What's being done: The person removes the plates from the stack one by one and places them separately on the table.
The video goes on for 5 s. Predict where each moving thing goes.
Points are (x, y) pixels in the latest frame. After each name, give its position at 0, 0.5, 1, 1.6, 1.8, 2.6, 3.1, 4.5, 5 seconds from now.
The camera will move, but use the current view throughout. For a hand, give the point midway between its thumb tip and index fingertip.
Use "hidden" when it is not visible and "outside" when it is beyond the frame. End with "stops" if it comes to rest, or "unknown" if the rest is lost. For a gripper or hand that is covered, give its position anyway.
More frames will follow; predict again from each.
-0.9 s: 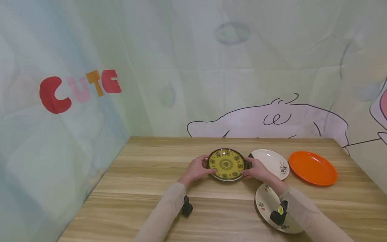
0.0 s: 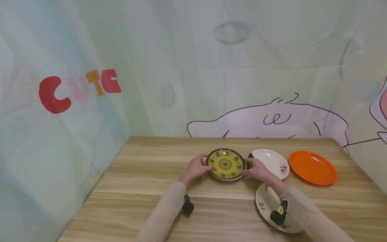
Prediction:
yellow patterned plate with brown rim: (225, 164) (225, 165) (222, 164) (220, 164) (218, 163) (207, 160) (198, 159) (187, 163) (188, 164)
left hand: (203, 161) (201, 160) (199, 159) (196, 159) (194, 158) (183, 157) (175, 157) (164, 162) (166, 164)

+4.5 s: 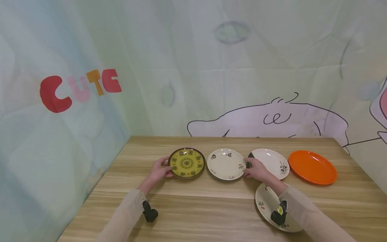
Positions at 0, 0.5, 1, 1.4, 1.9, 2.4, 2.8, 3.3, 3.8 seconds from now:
left hand: (164, 162) (166, 163) (166, 165) (167, 165) (164, 163) (172, 155) (187, 158) (199, 160) (203, 162)

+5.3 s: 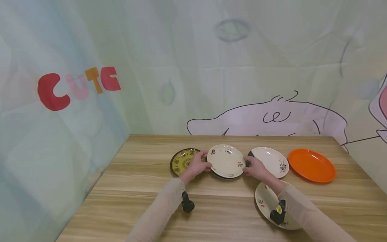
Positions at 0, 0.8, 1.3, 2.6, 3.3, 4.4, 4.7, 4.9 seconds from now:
cream plate with small printed motifs: (226, 161) (221, 158) (209, 155) (169, 153) (156, 154) (152, 161) stops
left hand: (203, 158) (198, 155) (187, 153) (147, 155) (134, 160) (131, 166) stops

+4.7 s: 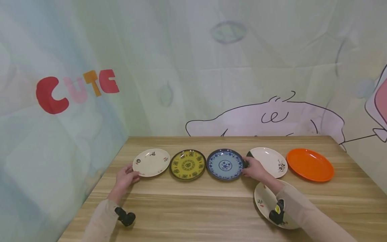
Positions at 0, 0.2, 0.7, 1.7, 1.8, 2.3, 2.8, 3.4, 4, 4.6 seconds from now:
blue floral patterned plate: (225, 165) (225, 165) (225, 164) (226, 163) (226, 163) (229, 165) (224, 169) (211, 179) (197, 197) (185, 205)
right hand: (234, 164) (234, 163) (233, 163) (235, 159) (235, 160) (238, 161) (234, 164) (222, 172) (208, 187) (197, 194)

